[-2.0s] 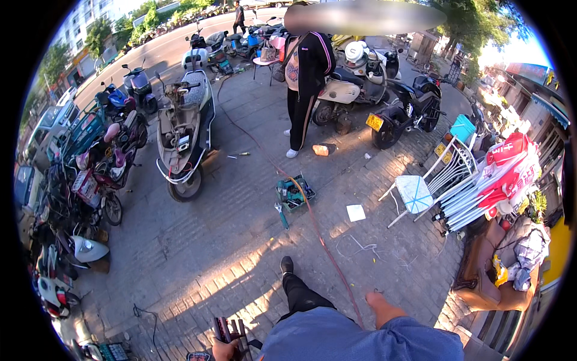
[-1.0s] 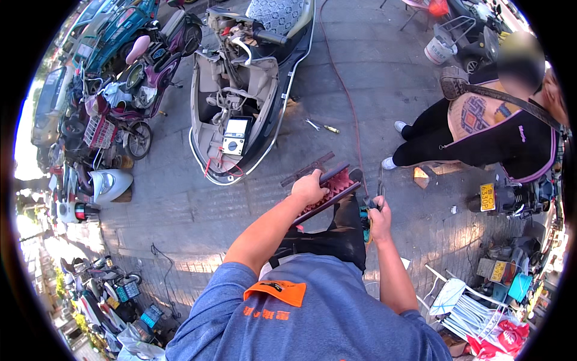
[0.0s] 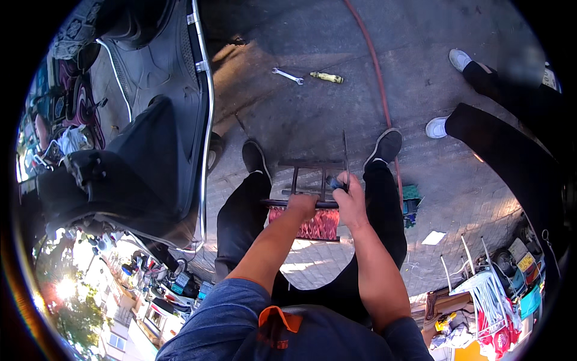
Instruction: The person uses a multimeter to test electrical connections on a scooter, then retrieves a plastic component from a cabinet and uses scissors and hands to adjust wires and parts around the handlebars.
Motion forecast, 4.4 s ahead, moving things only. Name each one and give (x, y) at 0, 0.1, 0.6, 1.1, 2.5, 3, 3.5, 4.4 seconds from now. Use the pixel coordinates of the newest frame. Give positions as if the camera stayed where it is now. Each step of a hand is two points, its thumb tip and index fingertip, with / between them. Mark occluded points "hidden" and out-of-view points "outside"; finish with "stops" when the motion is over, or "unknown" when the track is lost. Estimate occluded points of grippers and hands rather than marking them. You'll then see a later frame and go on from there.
large dark metal scissors: (345, 171) (334, 166) (315, 123) hidden hidden hidden (291, 105) (271, 123)
left hand: (312, 213)/(318, 202) (314, 221)/(322, 212) (325, 201)/(325, 197) (286, 218)/(288, 211) (59, 210)/(53, 204) (56, 203)/(54, 195) (52, 205)/(51, 203) (53, 198)/(51, 200)
right hand: (335, 191)/(337, 186) (328, 182)/(331, 176) (310, 147)/(316, 128) (305, 141)/(310, 130) (303, 134)/(309, 124) (304, 133)/(313, 125) (291, 113)/(301, 113) (276, 129)/(285, 141)

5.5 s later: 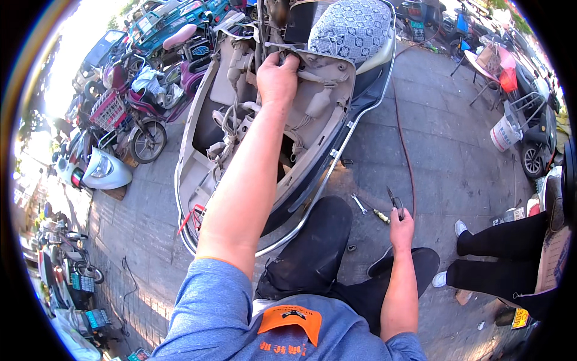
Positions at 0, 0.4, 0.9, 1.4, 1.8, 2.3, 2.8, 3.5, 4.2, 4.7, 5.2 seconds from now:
large dark metal scissors: (397, 204) (394, 202) (392, 200) (392, 199) (390, 196) (382, 191) (327, 129) (309, 94) (295, 77) (303, 85) (301, 85)
left hand: (294, 56)/(291, 55) (292, 54)/(293, 57) (275, 50)/(282, 52) (287, 50)/(291, 54) (288, 53)/(292, 55) (286, 57)/(291, 57) (286, 58)/(294, 55) (289, 59)/(298, 57) (292, 60)/(303, 53) stops
right hand: (394, 209)/(395, 220) (392, 207)/(392, 218) (392, 207)/(392, 218) (390, 205)/(391, 216) (408, 206)/(394, 209) (380, 223)/(384, 196) (324, 151)/(329, 139) (296, 99)/(322, 121) (284, 80)/(301, 98) (296, 92)/(310, 112) (290, 89)/(308, 108)

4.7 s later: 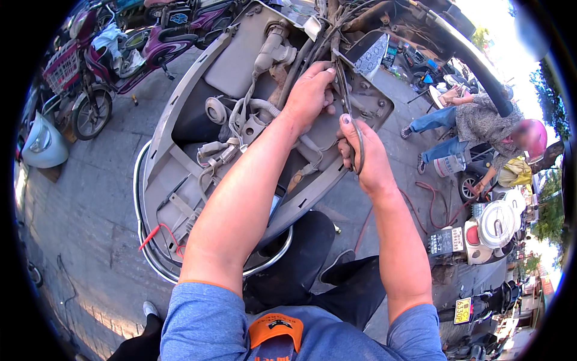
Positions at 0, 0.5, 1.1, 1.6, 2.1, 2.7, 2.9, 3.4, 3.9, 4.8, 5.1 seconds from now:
large dark metal scissors: (347, 108) (342, 106) (361, 88) (352, 97) (339, 100) (343, 97) (356, 139) (358, 130) (374, 134) (387, 115) (370, 116)
left hand: (332, 71)/(340, 71) (330, 70)/(341, 69) (328, 70)/(335, 72) (327, 70)/(335, 73) (329, 71)/(337, 69) (333, 69)/(342, 68) (324, 69)/(336, 73) (328, 78)/(343, 75) (334, 81)/(348, 80) (339, 83)/(347, 86) (338, 84)/(347, 86)
right hand: (342, 114)/(340, 136) (333, 108)/(337, 130) (350, 88)/(354, 117) (343, 97)/(345, 122) (325, 118)/(332, 133) (324, 108)/(327, 126) (344, 154)/(346, 157) (356, 155)/(363, 159) (365, 137)/(378, 158) (381, 111)/(400, 158) (362, 127)/(379, 150)

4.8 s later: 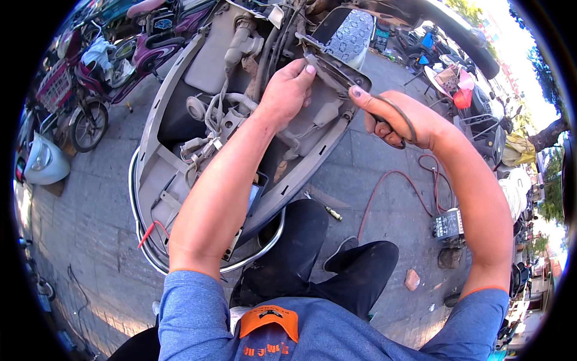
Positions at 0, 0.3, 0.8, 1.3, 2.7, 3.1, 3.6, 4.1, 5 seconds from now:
large dark metal scissors: (359, 92) (349, 97) (349, 97) (330, 69) (327, 233) stops
gray sheathed wire bundle: (317, 70) (315, 68) (316, 69) (310, 70) (311, 70) (305, 63) (305, 64) (305, 65) (306, 69)
left hand: (314, 67)/(323, 69) (313, 68)/(323, 69) (313, 67)/(323, 70) (314, 70)/(321, 73) (298, 56)/(303, 57) (293, 61)/(304, 60) (296, 59)/(307, 60) (297, 58)/(300, 64) (293, 55)/(302, 56)
right hand: (353, 88)/(382, 137) (339, 108)/(363, 131) (339, 105)/(350, 136) (303, 79)/(325, 98) (325, 89)/(327, 78) (315, 66)/(323, 71) (314, 70)/(314, 63) (312, 73)/(310, 62) (317, 87)/(312, 63)

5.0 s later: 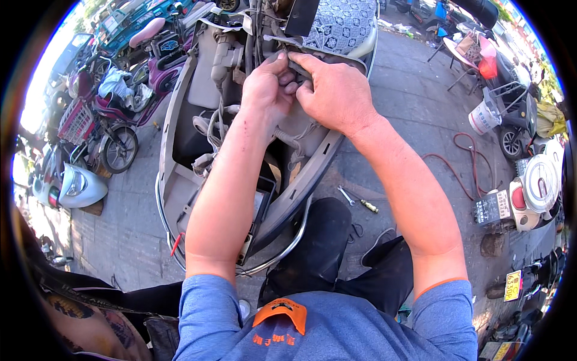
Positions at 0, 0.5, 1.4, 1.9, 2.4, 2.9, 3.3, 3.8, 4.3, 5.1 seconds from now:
gray sheathed wire bundle: (296, 66) (290, 60) (294, 65) (289, 61) (284, 58) (285, 56) (284, 57) (285, 59) (282, 58) (285, 54)
left hand: (280, 54)/(290, 53) (284, 53)/(292, 51) (284, 58)/(285, 58) (282, 56)/(291, 49) (289, 56)/(296, 44) (295, 56)/(298, 47) stops
right hand: (307, 83)/(298, 59) (310, 73)/(298, 50) (304, 77)/(310, 75) (303, 89)/(304, 71) (305, 76)/(288, 50) (303, 65)/(295, 51) (300, 68)/(288, 50) (295, 70)/(289, 52) (292, 66)/(281, 52) (287, 55)/(295, 56)

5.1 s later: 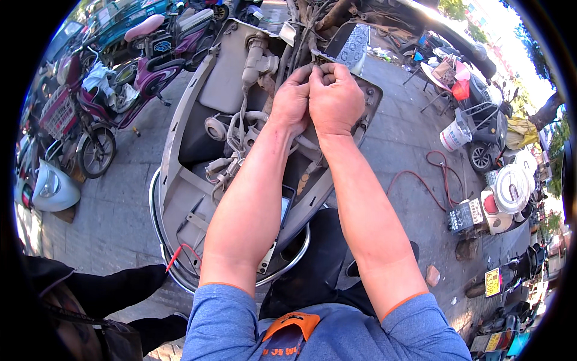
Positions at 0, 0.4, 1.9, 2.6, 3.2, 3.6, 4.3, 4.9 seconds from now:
gray sheathed wire bundle: (317, 70) (317, 67) (323, 74) (319, 81) (318, 84) (356, 90) stops
left hand: (321, 76)/(325, 66) (322, 78)/(326, 66) (320, 79)/(324, 67) (312, 80)/(315, 67) (305, 82)/(303, 74) (403, 155)/(404, 155) (394, 222)/(391, 218) (368, 192)/(361, 191)
right hand: (316, 71)/(323, 74) (319, 73)/(322, 69) (338, 77)/(338, 78) (362, 221)/(363, 219) (357, 244)/(358, 238) (360, 247)/(362, 240) (324, 304)/(322, 305) (349, 268)/(345, 265)

